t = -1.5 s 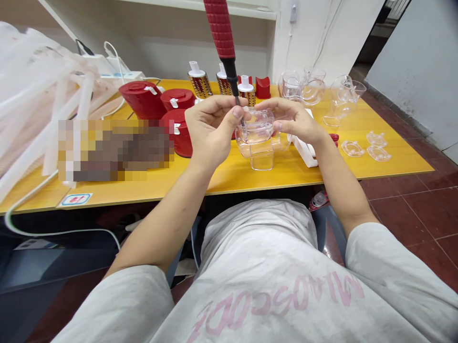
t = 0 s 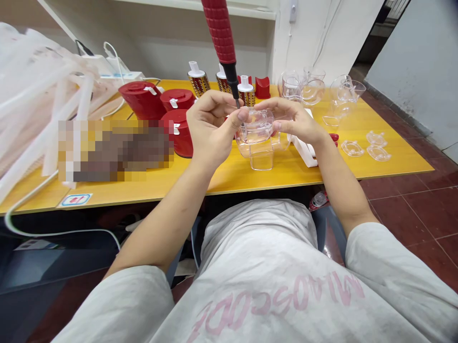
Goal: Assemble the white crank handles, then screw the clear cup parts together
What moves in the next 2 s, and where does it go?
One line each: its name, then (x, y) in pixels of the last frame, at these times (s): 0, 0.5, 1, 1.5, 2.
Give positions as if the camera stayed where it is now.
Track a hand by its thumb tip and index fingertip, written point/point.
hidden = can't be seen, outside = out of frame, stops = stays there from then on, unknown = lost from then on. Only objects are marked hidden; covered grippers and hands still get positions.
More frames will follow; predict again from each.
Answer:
red-handled screwdriver: (226, 55) (229, 55) (236, 54) (228, 54) (241, 55)
left hand: (248, 112)/(236, 108) (248, 109)/(243, 111) (248, 107)/(244, 113) (242, 112)/(246, 112) (241, 114)/(251, 112)
right hand: (271, 129)/(254, 109) (271, 130)/(254, 109) (271, 130)/(254, 109) (271, 130)/(255, 110) (287, 96)/(255, 91)

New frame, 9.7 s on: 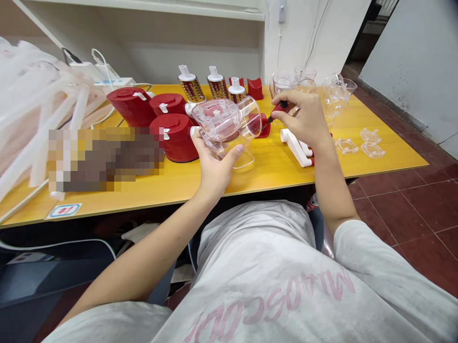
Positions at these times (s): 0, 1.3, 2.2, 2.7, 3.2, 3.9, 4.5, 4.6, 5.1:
red-handled screwdriver: (278, 111) (303, 104) (302, 109) (303, 112) (304, 105) (304, 97) (301, 92) (301, 92) (295, 101)
clear plastic cup housing: (228, 127) (244, 134) stops
left hand: (243, 149)/(212, 125) (254, 155)/(229, 131) stops
right hand: (270, 113)/(271, 107) (311, 113)/(322, 88) (311, 115)/(317, 101) (315, 117)/(320, 104) unknown

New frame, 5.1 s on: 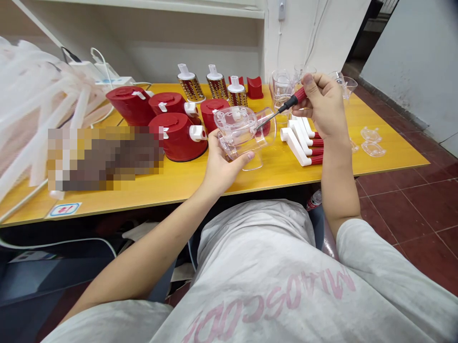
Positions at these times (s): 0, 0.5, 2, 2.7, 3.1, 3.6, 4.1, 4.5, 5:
red-handled screwdriver: (295, 99) (298, 93) (305, 89) (320, 99) (305, 110) (297, 116) (297, 110) (316, 93) (327, 68)
small metal screw: hidden hidden hidden (261, 163) (261, 165) (262, 171) (258, 163) (261, 148) (253, 115)
left hand: (253, 154)/(230, 131) (253, 152)/(222, 120) (276, 219)/(282, 222) (270, 164)/(257, 168) (269, 168)/(257, 169) (270, 174)/(258, 173) (265, 166)/(255, 166) (232, 159)/(179, 122) (246, 154)/(223, 128)
right hand: (302, 67)/(304, 84) (308, 64)/(308, 75) (320, 61)/(320, 70) (356, 56)/(335, 50) (336, 72)/(311, 62) (315, 112)/(295, 65) (305, 106)/(301, 53) (336, 81)/(342, 33) (354, 48)/(378, 11)

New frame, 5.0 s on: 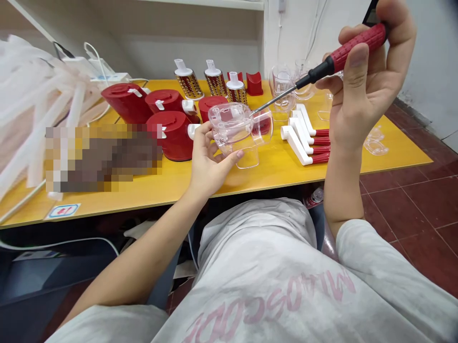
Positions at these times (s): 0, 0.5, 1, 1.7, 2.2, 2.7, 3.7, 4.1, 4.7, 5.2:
red-handled screwdriver: (331, 64) (328, 64) (323, 71) (316, 75) (312, 76) (312, 75) (312, 72) (313, 72) (311, 70) (310, 69)
clear plastic cup housing: (240, 131) (241, 131) (243, 134) (246, 137) (248, 143) stops
small metal screw: (252, 114) (257, 116) (261, 122) (263, 129) hidden hidden hidden hidden hidden hidden
left hand: (245, 154)/(222, 126) (246, 157)/(218, 121) (246, 160)/(218, 117) (247, 162)/(220, 116) (236, 165)/(223, 118) (237, 163)/(224, 118) (239, 165)/(226, 120) (238, 165)/(226, 120) stops
right hand: (361, 42)/(387, 0) (351, 48)/outside (349, 53)/outside (339, 56)/outside (329, 59)/(343, 17) (328, 53)/(343, 17) (333, 53)/(345, 12) (327, 54)/(346, 9) (330, 55)/(344, 12) (328, 56)/(342, 11)

